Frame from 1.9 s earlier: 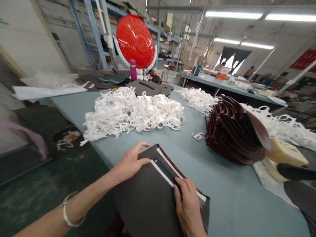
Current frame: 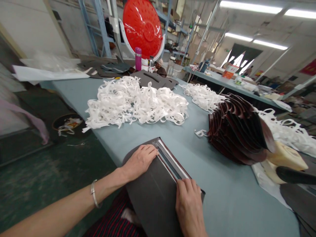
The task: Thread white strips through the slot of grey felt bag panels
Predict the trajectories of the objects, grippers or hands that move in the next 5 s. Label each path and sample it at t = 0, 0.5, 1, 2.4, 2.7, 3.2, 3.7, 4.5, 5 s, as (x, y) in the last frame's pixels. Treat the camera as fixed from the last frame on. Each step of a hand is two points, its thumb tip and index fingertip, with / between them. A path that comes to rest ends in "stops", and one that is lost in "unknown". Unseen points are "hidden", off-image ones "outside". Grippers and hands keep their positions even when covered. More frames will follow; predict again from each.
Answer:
grey slotted bag panel with brown face: (158, 188) (159, 188) (158, 187) (153, 179) (155, 180) (160, 173) (168, 164) (167, 164) (171, 173)
white strip: hidden hidden hidden hidden hidden hidden hidden (134, 130) (187, 157)
left hand: (156, 157)/(161, 156) (157, 156)/(160, 155) (174, 192)/(178, 182) (158, 166)/(167, 159) (159, 166)/(165, 163) (156, 182)/(166, 175) (132, 125)/(134, 120) (123, 128)/(128, 122) (141, 156)/(147, 149)
right hand: (181, 186)/(174, 184) (178, 187)/(172, 179) (188, 206)/(182, 192) (187, 197)/(181, 189) (179, 214)/(173, 198) (164, 206)/(162, 198) (145, 163)/(143, 162) (143, 137)/(145, 139) (193, 172)/(191, 175)

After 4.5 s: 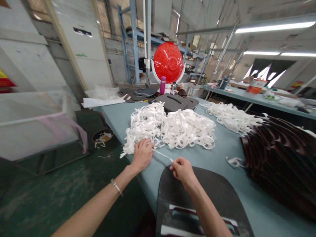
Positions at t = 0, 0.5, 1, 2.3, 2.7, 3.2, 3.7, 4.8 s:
grey slotted bag panel with brown face: (202, 204) (207, 217) (211, 215) (211, 215) (211, 215) (209, 212) (212, 205) (212, 204)
white strip: (163, 155) (224, 195) (227, 225) (202, 232) (202, 233) (203, 232) (196, 204) (188, 195)
left hand: (152, 151)/(156, 145) (170, 186)/(176, 178) (216, 215)/(210, 217) (170, 200)/(171, 204) (174, 200)/(173, 202) (175, 231)/(187, 216) (181, 204)/(188, 194) (179, 194)/(180, 188)
right hand: (173, 164)/(174, 167) (238, 223)/(235, 227) outside outside outside outside outside/(210, 231) (201, 203)/(198, 208)

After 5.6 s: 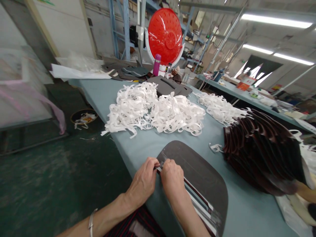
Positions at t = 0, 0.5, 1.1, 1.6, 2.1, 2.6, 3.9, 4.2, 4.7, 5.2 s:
grey slotted bag panel with brown face: (194, 184) (196, 185) (195, 185) (194, 185) (195, 185) (196, 184) (193, 184) (192, 182) (187, 177) (191, 177)
white strip: (193, 199) (173, 176) (191, 198) (179, 180) (187, 182) (184, 182) (179, 181) (180, 184) (176, 178) (170, 169)
left hand: (156, 169)/(160, 166) (163, 163)/(168, 164) (159, 165)/(164, 164) (156, 165)/(162, 163) (181, 170)/(182, 174) (176, 167)/(175, 165) (164, 163)/(167, 161) (166, 176)/(171, 173) (163, 167)/(166, 165) (163, 166)/(165, 164)
right hand: (168, 167)/(165, 168) (179, 171)/(177, 174) (167, 167)/(163, 167) (188, 169)/(186, 171) (196, 179)/(190, 174) (193, 195)/(188, 197) (191, 196)/(183, 186) (191, 195)/(184, 189) (192, 187)/(187, 188) (176, 171)/(173, 174)

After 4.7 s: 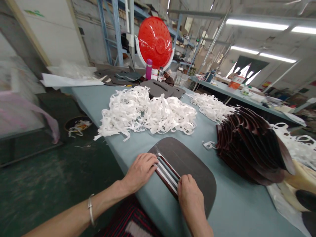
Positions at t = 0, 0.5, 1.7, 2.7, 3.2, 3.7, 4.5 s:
grey slotted bag panel with brown face: (182, 174) (186, 175) (180, 173) (259, 173) (280, 143) stops
grey slotted bag panel with brown face: hidden hidden outside outside outside outside (190, 228)
white strip: (169, 176) (162, 167) (174, 187) hidden hidden hidden hidden
left hand: (156, 166)/(159, 164) (155, 165)/(157, 163) (155, 167)/(159, 165) (284, 155)/(261, 155) unknown
right hand: (185, 183)/(181, 185) (169, 169)/(166, 172) (201, 221)/(194, 215) unknown

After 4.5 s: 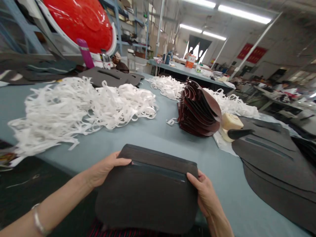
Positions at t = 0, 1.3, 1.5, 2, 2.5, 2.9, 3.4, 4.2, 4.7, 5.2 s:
grey slotted bag panel with brown face: (151, 191) (141, 191) stops
white strip: hidden hidden hidden (148, 129) (168, 134) (189, 159) (162, 180) (149, 161) stops
left hand: (133, 162)/(138, 158) (120, 142)/(122, 135) (119, 126)/(123, 120) (123, 123)/(129, 118) (154, 143)/(161, 134) (140, 123)/(145, 115) (158, 180)/(155, 180) (121, 150)/(121, 154) (123, 149)/(120, 154) (123, 152)/(125, 151)

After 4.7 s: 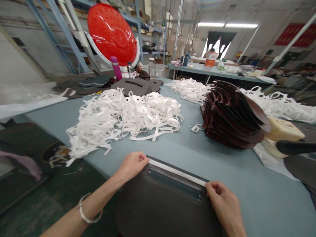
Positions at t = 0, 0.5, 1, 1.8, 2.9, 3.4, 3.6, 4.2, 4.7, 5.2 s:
grey slotted bag panel with brown face: (165, 204) (165, 204) (169, 200) (161, 186) (162, 198) (161, 197) (161, 199) (157, 194) (140, 188) (140, 188)
white strip: (177, 172) (179, 172) (174, 165) (185, 174) (172, 168) (174, 168) (172, 167) (172, 175) (165, 170) (165, 170)
left hand: (149, 158)/(146, 163) (149, 162)/(150, 160) (159, 174)/(163, 161) (157, 157)/(162, 147) (168, 168)/(173, 165) (168, 169)/(173, 167) (167, 170)/(175, 164) (163, 168)/(165, 165) (118, 156)/(121, 158) (114, 160)/(121, 152)
right hand: (207, 184)/(207, 191) (210, 185)/(209, 191) (195, 183)/(188, 175) (162, 154)/(157, 150) (182, 169)/(180, 169) (185, 162)/(182, 165) (181, 168)/(175, 165) unknown

